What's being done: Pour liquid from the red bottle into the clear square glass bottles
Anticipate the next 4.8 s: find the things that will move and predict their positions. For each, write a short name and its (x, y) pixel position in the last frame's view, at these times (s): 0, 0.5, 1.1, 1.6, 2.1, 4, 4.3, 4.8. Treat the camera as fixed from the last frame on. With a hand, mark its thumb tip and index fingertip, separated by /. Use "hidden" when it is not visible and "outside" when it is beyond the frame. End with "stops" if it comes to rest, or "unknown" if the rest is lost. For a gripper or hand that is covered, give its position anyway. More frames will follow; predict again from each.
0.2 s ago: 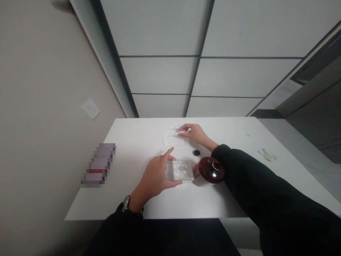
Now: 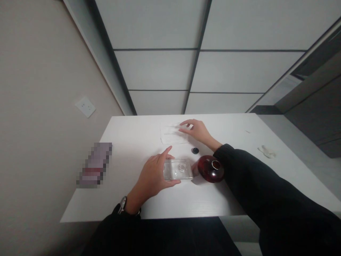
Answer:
dark red round bottle: (210, 169) (210, 169) (211, 173) (207, 158) (206, 153) (192, 199) stops
clear square glass bottle: (170, 170) (170, 169) (167, 171) (168, 160) (168, 156) (166, 201) (168, 196) (169, 197)
left hand: (177, 181)/(173, 148) (173, 179)/(172, 147) (173, 185)/(172, 148) (175, 172)/(171, 139) (177, 169)/(173, 135) (166, 214)/(154, 176) (174, 212)/(165, 174) (174, 219)/(172, 173)
right hand: (181, 129)/(182, 126) (207, 142)/(204, 145) (224, 191)/(199, 155) (211, 165)/(199, 141) (214, 165)/(201, 141) (208, 242)/(179, 180) (211, 243)/(178, 180) (212, 243)/(179, 179)

